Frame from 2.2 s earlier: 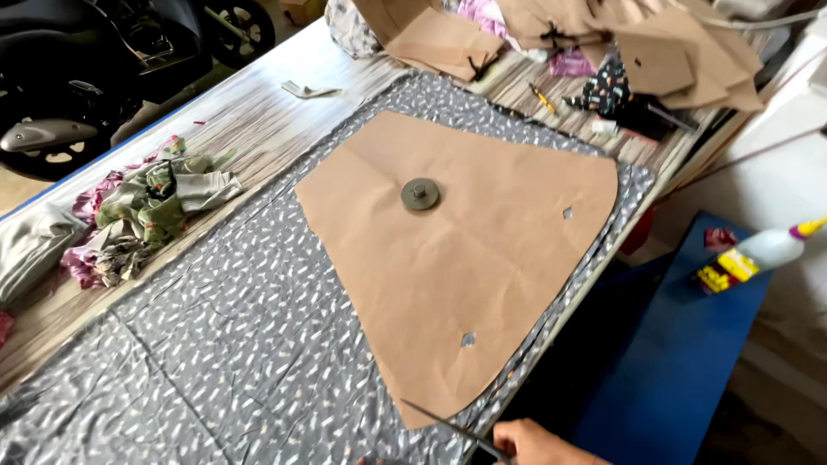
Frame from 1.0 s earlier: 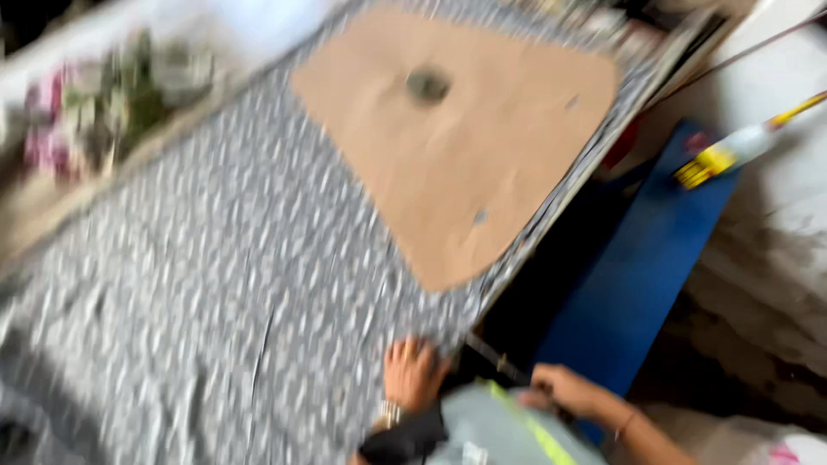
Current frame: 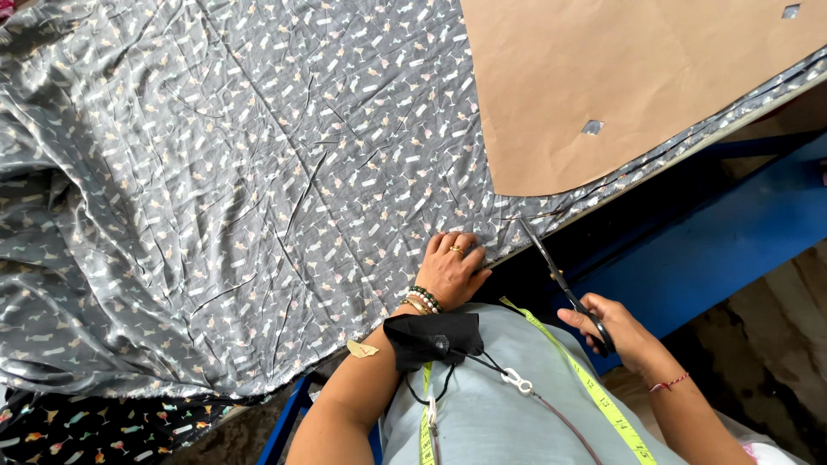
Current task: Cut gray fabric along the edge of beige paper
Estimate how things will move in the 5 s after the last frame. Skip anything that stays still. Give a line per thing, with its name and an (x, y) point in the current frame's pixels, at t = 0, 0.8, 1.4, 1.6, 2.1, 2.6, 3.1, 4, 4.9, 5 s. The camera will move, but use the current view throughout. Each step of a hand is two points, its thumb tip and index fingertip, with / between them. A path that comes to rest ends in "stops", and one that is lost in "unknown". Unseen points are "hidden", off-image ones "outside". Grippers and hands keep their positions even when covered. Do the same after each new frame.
black metal tailor scissors: (560, 279) (516, 271) (504, 267) (502, 266) (502, 264) (502, 265) (503, 265) (505, 254) (501, 222) (500, 213)
right hand: (561, 312)/(577, 326) (515, 310)/(530, 312) (500, 299)/(511, 311) (499, 297)/(510, 311) (498, 296)/(509, 314) (496, 296)/(507, 316) (496, 296)/(508, 314) (493, 283)/(508, 299) (486, 243)/(506, 262) (486, 233)/(507, 255)

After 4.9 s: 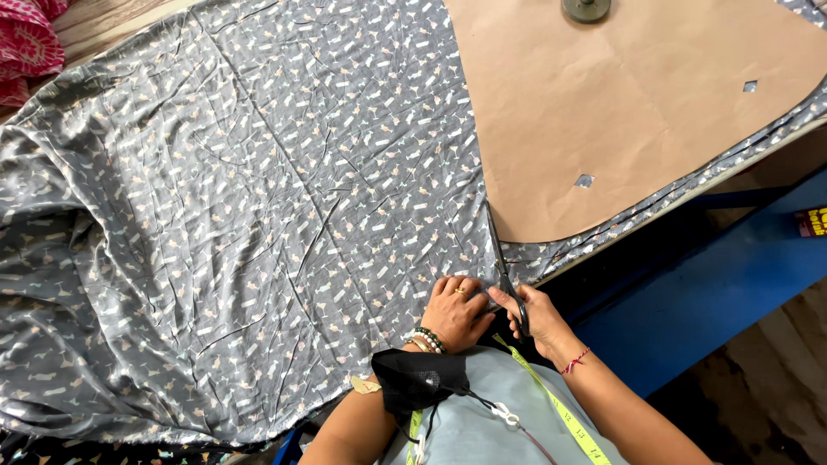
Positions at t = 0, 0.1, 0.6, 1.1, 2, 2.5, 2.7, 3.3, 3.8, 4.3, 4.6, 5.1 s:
black metal tailor scissors: (503, 269) (502, 261) (497, 243) (494, 228) (498, 186) (493, 174) (489, 165) (483, 142) (482, 125) (479, 110) (478, 110) (475, 104)
left hand: (494, 314)/(483, 302) (493, 314)/(482, 302) (490, 316)/(480, 304) (491, 312)/(482, 301) (484, 275)/(472, 261) (494, 252)/(491, 230) (492, 256)/(488, 235) (489, 249)/(487, 231) stops
right hand: (490, 288)/(508, 307) (489, 279)/(509, 300) (483, 259)/(502, 279) (480, 242)/(498, 263) (486, 202)/(503, 224) (483, 187)/(497, 214) (479, 177)/(491, 203) (471, 155)/(488, 179) (467, 139)/(484, 158) (465, 120)/(479, 145) (465, 122)/(478, 144) (459, 115)/(471, 135)

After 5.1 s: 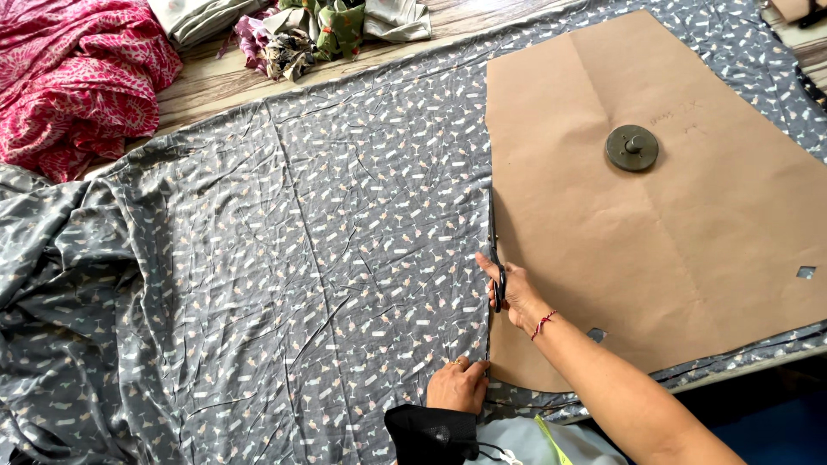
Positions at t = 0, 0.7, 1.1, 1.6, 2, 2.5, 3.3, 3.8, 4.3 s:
black metal tailor scissors: (495, 245) (496, 228) (496, 221) (494, 210) (496, 197) (496, 187) (500, 173) (504, 166) (506, 161)
right hand: (475, 255)/(487, 269) (481, 233)/(493, 256) (479, 229)/(487, 243) (478, 217)/(493, 237) (483, 201)/(495, 227) (481, 195)/(499, 215) (490, 186)/(509, 202) (494, 183)/(518, 191) (496, 180)/(522, 185)

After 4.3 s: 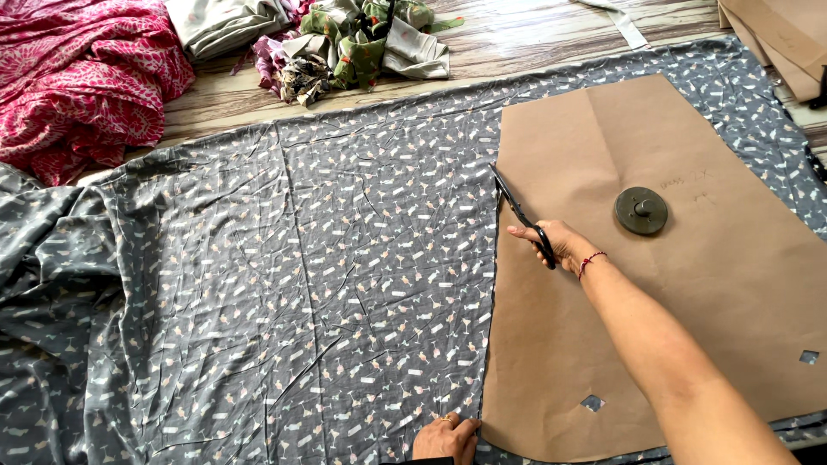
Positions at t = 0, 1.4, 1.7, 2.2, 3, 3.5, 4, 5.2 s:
black metal tailor scissors: (518, 212) (497, 219) (491, 214) (487, 208) (489, 202) (490, 200) (495, 191) (497, 166)
left hand: (474, 439)/(476, 422) (477, 416)/(476, 410) (483, 389)/(480, 376) (482, 388)/(479, 378) (481, 385)/(480, 378) stops
right hand: (507, 230)/(533, 237) (484, 227)/(494, 247) (470, 215)/(479, 238) (469, 204)/(476, 232) (471, 201)/(476, 226) (471, 197)/(477, 220) (474, 191)/(484, 212) (479, 168)/(490, 190)

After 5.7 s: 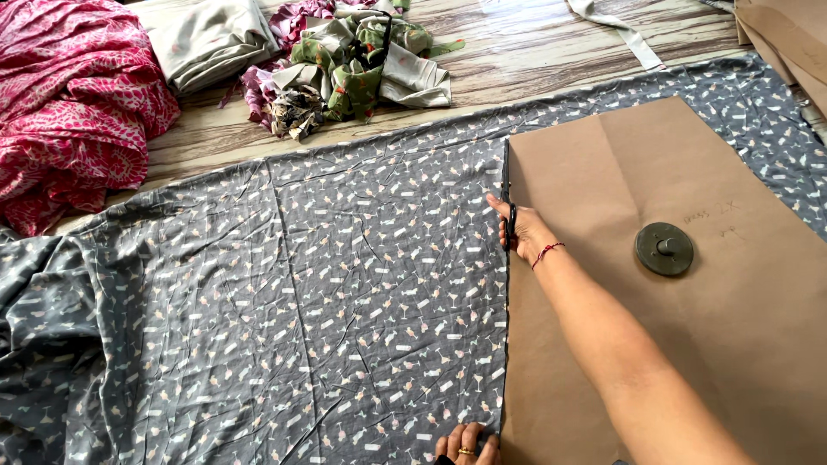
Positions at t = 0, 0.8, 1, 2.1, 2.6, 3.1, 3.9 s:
black metal tailor scissors: (508, 191) (508, 169) (507, 168) (508, 160) (505, 152) (512, 147) outside
right hand: (485, 196)/(499, 214) (489, 170)/(504, 196) (486, 170)/(502, 194) (488, 162)/(502, 185) (486, 154)/(502, 175) (500, 140)/(511, 167) outside

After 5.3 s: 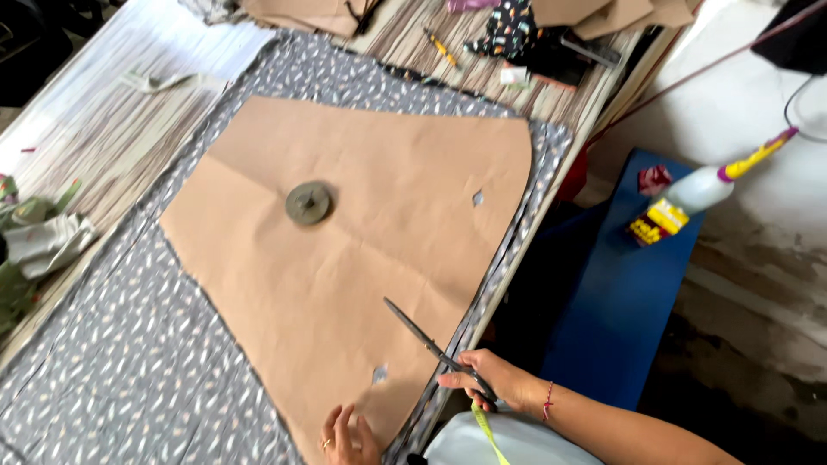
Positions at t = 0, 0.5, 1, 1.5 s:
black metal tailor scissors: (437, 351) (477, 248) (420, 288) (400, 308)
left hand: (357, 416)/(352, 408) (407, 358)/(396, 345) (474, 319)/(462, 296) (468, 335)/(467, 321)
right hand: (435, 380)/(469, 377) (483, 276)/(499, 276) (453, 321)/(465, 306) (438, 341)/(445, 323)

